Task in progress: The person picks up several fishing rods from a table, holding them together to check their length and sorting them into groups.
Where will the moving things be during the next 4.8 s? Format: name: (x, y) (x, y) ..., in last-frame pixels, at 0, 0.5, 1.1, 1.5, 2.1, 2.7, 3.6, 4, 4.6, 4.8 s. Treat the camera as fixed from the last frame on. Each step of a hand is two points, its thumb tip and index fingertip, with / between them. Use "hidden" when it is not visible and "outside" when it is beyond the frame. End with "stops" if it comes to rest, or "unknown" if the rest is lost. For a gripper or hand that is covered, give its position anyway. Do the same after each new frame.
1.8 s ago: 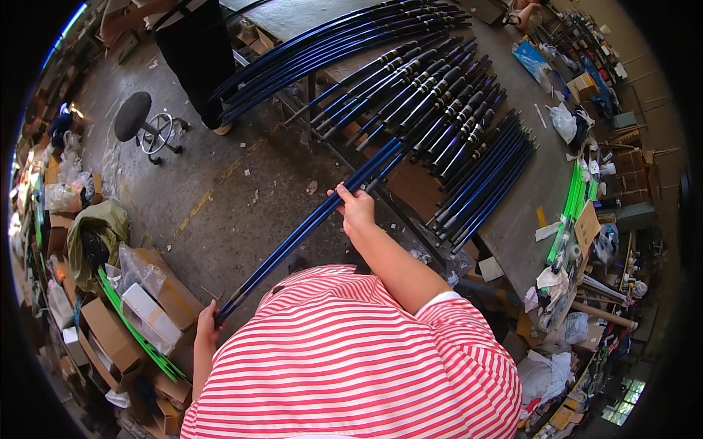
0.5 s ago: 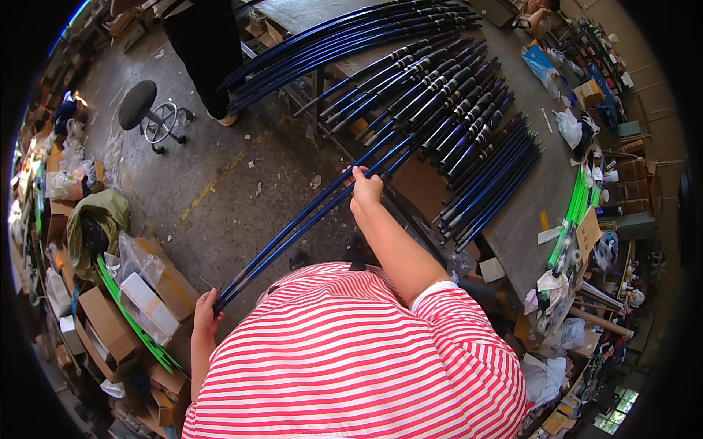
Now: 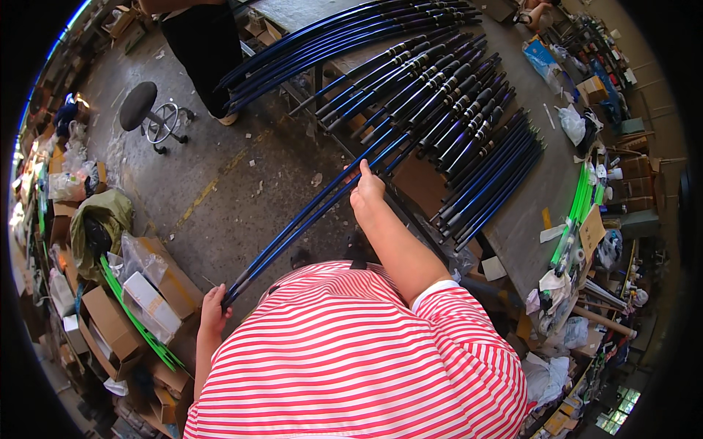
pair of blue rod sections: (319, 209) (345, 184) (391, 140) (392, 144) (392, 144) hidden hidden hidden hidden hidden
pair of blue rod sections: (505, 192) (505, 192) (505, 192) (513, 197) (489, 134) (303, 213) (305, 208) (315, 196) (377, 145) (388, 137)
left hand: (221, 284)/(225, 294) (271, 231)/(282, 241) (352, 140)/(361, 148) (302, 189)/(308, 197) (325, 177)/(340, 186) (210, 287)/(215, 298) (209, 287)/(214, 296) (224, 264)/(237, 272) (326, 163)/(343, 179) (345, 142)/(358, 159)
right hand: (363, 160)/(360, 163) (376, 177)/(370, 176) (485, 223)/(479, 227) (478, 225)/(480, 224) (343, 187)/(350, 179) (324, 181)/(323, 181) (333, 170)/(333, 173) (348, 166)/(346, 167) (483, 227)/(479, 226) (469, 221)/(464, 222)

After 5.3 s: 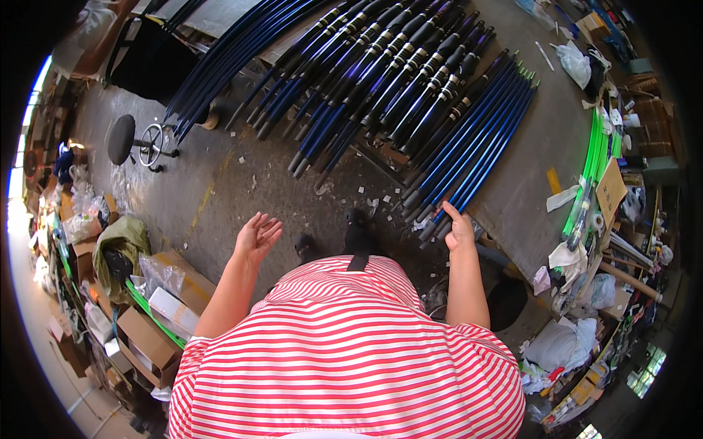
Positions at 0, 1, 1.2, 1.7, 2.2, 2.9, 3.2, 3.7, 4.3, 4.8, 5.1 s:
bunch of three blue rod sections: (491, 157) (313, 217) (280, 234) (281, 257) (288, 251) (291, 252) (293, 250) (294, 250) (319, 233) (357, 183) (352, 172)
left hand: (259, 213)/(269, 215) (243, 239)/(252, 251) (236, 268)/(244, 277) (222, 309)/(228, 315) (224, 314)/(230, 321) (227, 314)/(231, 323) (227, 313)/(231, 322) (226, 315)/(231, 325) (266, 285)/(286, 283) (317, 184)/(334, 186) (305, 213)/(312, 215)
right hand: (445, 204)/(445, 199) (289, 223)/(296, 198) (275, 225)/(276, 212) (322, 195)/(322, 191) (325, 185)/(325, 182) (339, 180)/(337, 176) (345, 177)/(339, 172) (353, 170)/(347, 165) (354, 202)/(350, 202) (439, 182)/(432, 181) (437, 194)/(435, 187)

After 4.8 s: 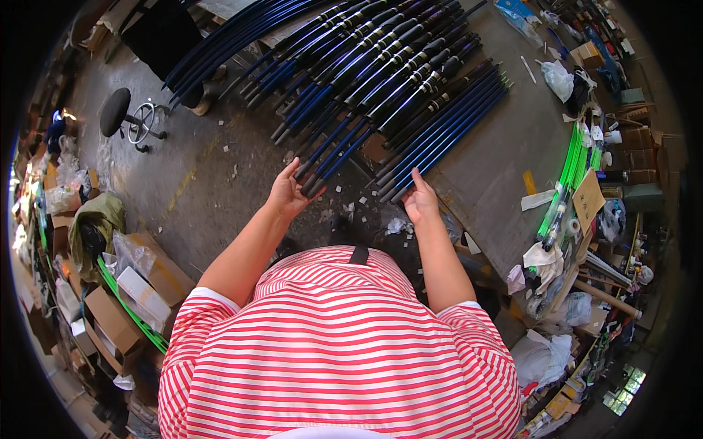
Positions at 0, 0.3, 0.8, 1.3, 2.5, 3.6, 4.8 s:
bunch of blue rod sections: (448, 139) (457, 144) (435, 106) (273, 197) (256, 214) (331, 172) (270, 217)
left hand: (297, 160)/(312, 164) (281, 188)/(287, 193) (265, 177)/(285, 182) (208, 250)/(216, 263) (181, 287)/(189, 299) (259, 201)/(273, 205) (182, 301)/(191, 313)
right hand: (414, 170)/(408, 170) (411, 182)/(411, 176) (277, 195)/(284, 176) (282, 166)/(283, 161) (310, 156)/(314, 157) (481, 152)/(476, 146) (306, 179)/(305, 183)

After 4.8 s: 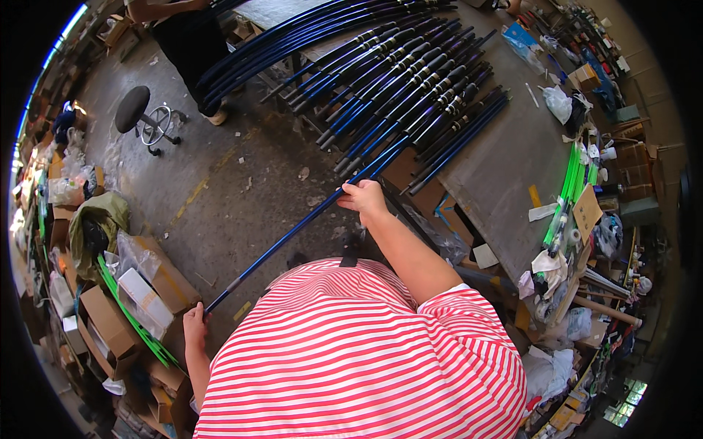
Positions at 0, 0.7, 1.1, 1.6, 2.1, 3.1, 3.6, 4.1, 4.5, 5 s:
bunch of blue rod sections: (313, 215) (314, 211) (323, 203) (353, 180) (374, 156) stops
bunch of blue rod sections: (461, 143) (461, 143) (461, 143) (461, 143) (462, 142) (477, 146) (377, 231) (337, 248) (335, 242) (339, 234)
left hand: (199, 302)/(207, 315) (197, 302)/(206, 315) (207, 298)/(215, 309) (290, 220)/(303, 225) (321, 195)/(326, 201) (334, 207)/(341, 225) (271, 272)/(276, 285) (240, 305)/(242, 315) (235, 309)/(238, 320) (235, 314)/(240, 325)
right hand: (345, 184)/(343, 188) (344, 179)/(342, 183) (356, 169)/(352, 172) (434, 182)/(430, 185) (423, 171)/(416, 169) (391, 201)/(396, 185) (385, 225)/(388, 212) (367, 217)/(368, 212) (360, 210)/(360, 209) (361, 196)/(364, 195)

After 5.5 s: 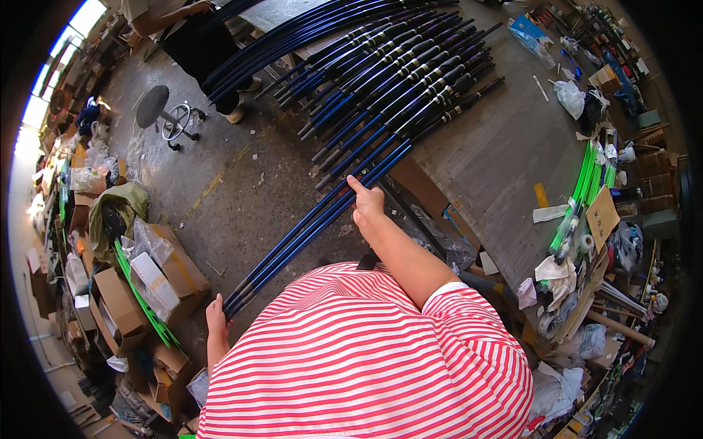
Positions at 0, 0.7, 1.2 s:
bunch of blue rod sections: (321, 217) (445, 193) (357, 219)
left hand: (219, 292)/(225, 304) (317, 195)/(326, 198) (249, 269)/(253, 282)
right hand: (350, 177)/(355, 177) (527, 172)/(525, 166) (395, 188)/(393, 182)

